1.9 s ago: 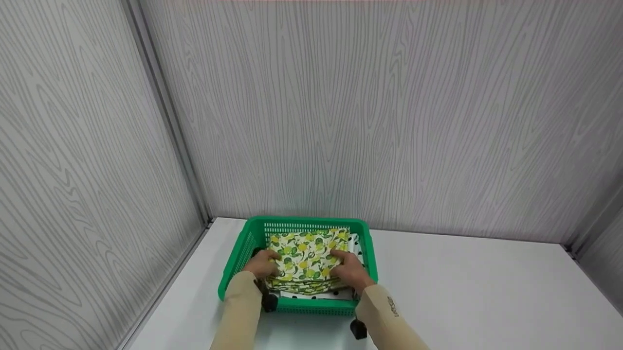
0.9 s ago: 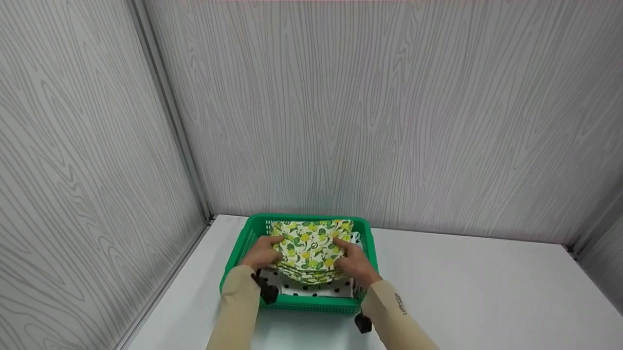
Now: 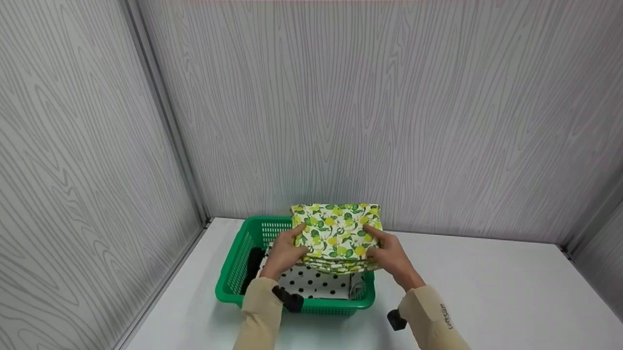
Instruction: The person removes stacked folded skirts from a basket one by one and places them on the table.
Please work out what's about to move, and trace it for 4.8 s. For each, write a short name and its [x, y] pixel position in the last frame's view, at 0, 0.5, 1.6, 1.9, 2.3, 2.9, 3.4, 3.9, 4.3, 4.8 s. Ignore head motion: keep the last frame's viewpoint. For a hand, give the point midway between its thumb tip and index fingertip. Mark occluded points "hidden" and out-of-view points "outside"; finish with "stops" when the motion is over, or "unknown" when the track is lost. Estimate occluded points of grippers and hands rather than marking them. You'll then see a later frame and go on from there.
folded lemon-print skirt: [336, 236] [357, 238] [386, 247] [398, 248] [413, 251] [427, 268] [423, 283] [423, 280] [421, 277] [420, 273]
left hand: [301, 230] [322, 231] [351, 239] [363, 241] [378, 245] [397, 264] [391, 283] unknown
right hand: [361, 234] [384, 236] [414, 244] [426, 245] [439, 248] [451, 264] [448, 279] [460, 283] [458, 289] [458, 290]

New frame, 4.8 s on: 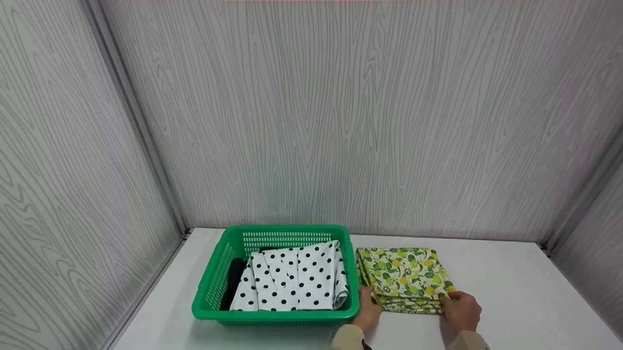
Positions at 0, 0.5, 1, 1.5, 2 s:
left hand: [371, 292] [400, 286] [380, 262] [334, 255] [313, 254]
right hand: [442, 293] [443, 277] [415, 256] [384, 249] [368, 246]

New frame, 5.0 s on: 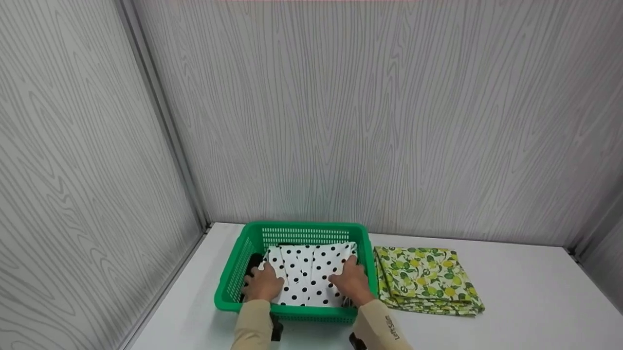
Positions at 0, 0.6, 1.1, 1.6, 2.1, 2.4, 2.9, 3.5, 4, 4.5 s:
folded white skirt with black polka dots: [308, 275] [308, 275] [308, 275] [308, 275] [308, 275] [308, 275] [310, 274] [312, 266] [319, 262] [329, 263]
left hand: [269, 265] [267, 264] [262, 267] [267, 270] [268, 266] [269, 264] [275, 267] [275, 255] [280, 251] [289, 251]
right hand: [336, 261] [332, 269] [330, 274] [331, 274] [329, 274] [329, 275] [329, 273] [336, 261] [342, 256] [352, 257]

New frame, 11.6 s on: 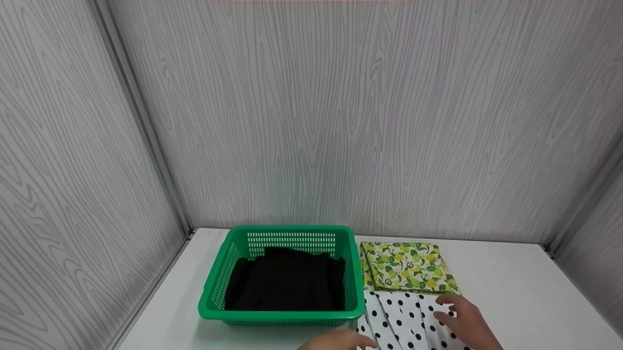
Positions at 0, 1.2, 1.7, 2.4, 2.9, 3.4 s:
right hand: [430, 303] [348, 259] [330, 255] [322, 257] [323, 263] [323, 265]

